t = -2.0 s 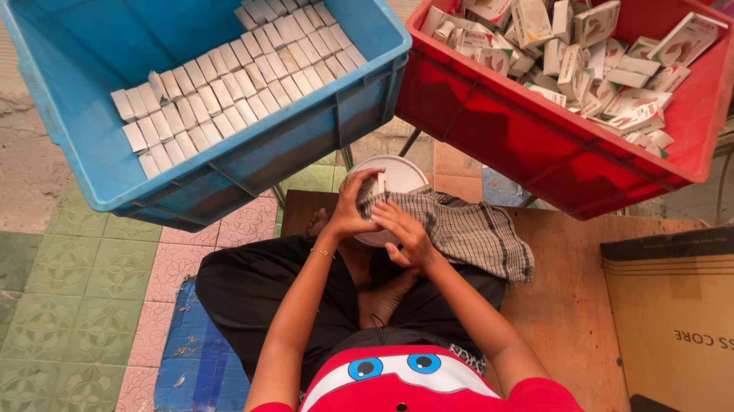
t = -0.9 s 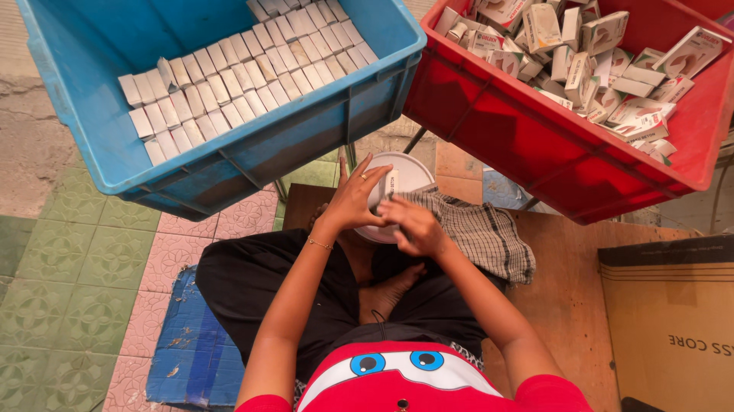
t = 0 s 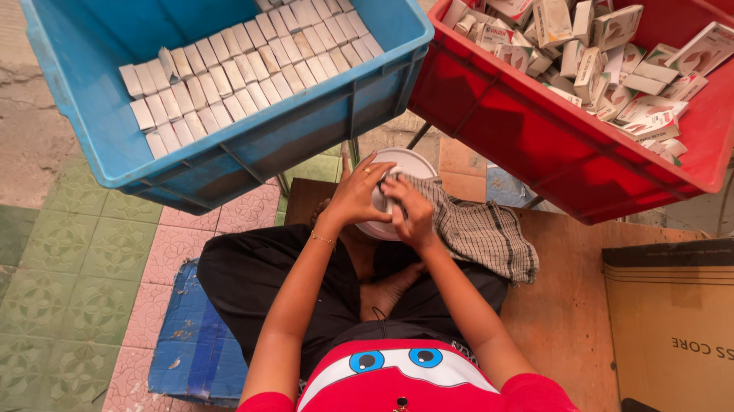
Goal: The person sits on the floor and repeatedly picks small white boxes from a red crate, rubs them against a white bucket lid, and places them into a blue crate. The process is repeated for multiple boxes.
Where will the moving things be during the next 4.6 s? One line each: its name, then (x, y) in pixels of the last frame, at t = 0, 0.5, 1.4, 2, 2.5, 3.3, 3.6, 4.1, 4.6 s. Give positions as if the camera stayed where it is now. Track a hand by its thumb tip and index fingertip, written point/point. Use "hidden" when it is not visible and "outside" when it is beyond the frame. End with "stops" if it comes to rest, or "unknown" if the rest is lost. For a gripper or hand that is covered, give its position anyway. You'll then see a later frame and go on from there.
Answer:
checkered cloth: (477, 232) (478, 233) (481, 222) (472, 223) (479, 229) (492, 237) (498, 236) (498, 238) (484, 233)
left hand: (389, 221)/(394, 165) (369, 227)/(362, 173) (385, 232)/(372, 174) (383, 226)/(374, 175) (385, 228)/(375, 176) (402, 230)/(389, 164) (405, 232)/(403, 172) (400, 223)/(392, 163) (387, 229)/(391, 164)
right hand: (397, 208)/(385, 192) (379, 228)/(386, 191) (373, 220)/(383, 183) (366, 237)/(375, 198) (388, 211)/(397, 180) (401, 185)/(403, 176) (433, 181)/(432, 172) (406, 212)/(400, 181) (401, 240)/(380, 211)

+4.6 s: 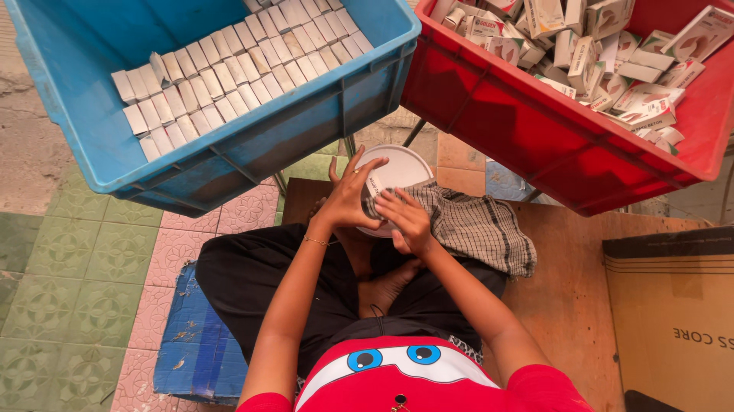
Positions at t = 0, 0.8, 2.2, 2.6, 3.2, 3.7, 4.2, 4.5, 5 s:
checkered cloth: (473, 227) (483, 229) (435, 228) stops
stack of small white boxes: (375, 190) (385, 191) (371, 167) (269, 22) outside outside (244, 2) outside outside
left hand: (380, 225)/(383, 160) (400, 223)/(371, 167) (366, 173)/(351, 154) (285, 52)/(249, 13) outside outside (244, 11)/(229, 1) (251, 14)/outside (245, 4)/outside
right hand: (393, 236)/(373, 208) (389, 200)/(389, 180) (381, 179)/(400, 154) (304, 66)/(322, 18) outside outside/(242, 3) (276, 26)/(271, 16) (281, 34)/(273, 16) outside

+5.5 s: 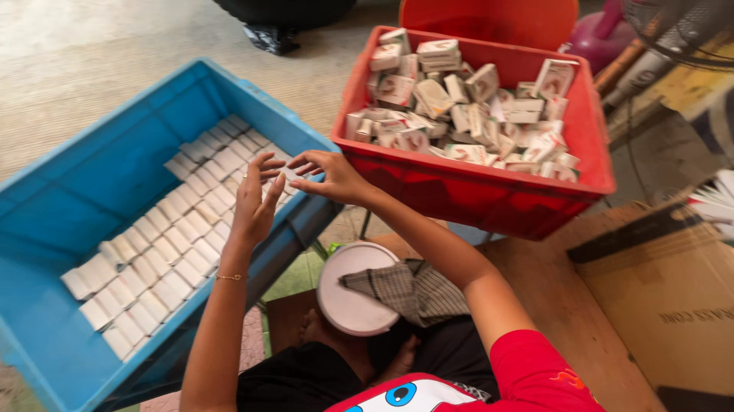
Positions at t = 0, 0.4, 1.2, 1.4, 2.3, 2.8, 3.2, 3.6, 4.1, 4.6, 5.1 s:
checkered cloth: (415, 291) (415, 291) (415, 291) (415, 291) (415, 291) (415, 291) (459, 303) (462, 302) (462, 309) (451, 304) (459, 305)
stack of small white boxes: (409, 141) (409, 141) (421, 173) (426, 169) (423, 175) (350, 292) (343, 315) (341, 318) (345, 321) (351, 312) (351, 314)
left hand: (282, 177)/(273, 155) (404, 149)/(403, 140) (435, 149)/(410, 154) (435, 152)/(418, 144) (398, 187)/(382, 162) (321, 295)/(309, 274) (364, 345)/(327, 286) (349, 348)/(327, 292) (354, 346)/(339, 296) (355, 337)/(339, 295) (358, 344)/(338, 295)
right hand: (290, 186)/(288, 167) (457, 149)/(452, 141) (418, 162)/(424, 167) (425, 156)/(423, 153) (451, 182)/(448, 161) (371, 316)/(372, 282) (366, 329)/(361, 316) (380, 289)/(373, 285) (347, 344)/(334, 313) (348, 373)/(337, 335) (359, 361)/(343, 331)

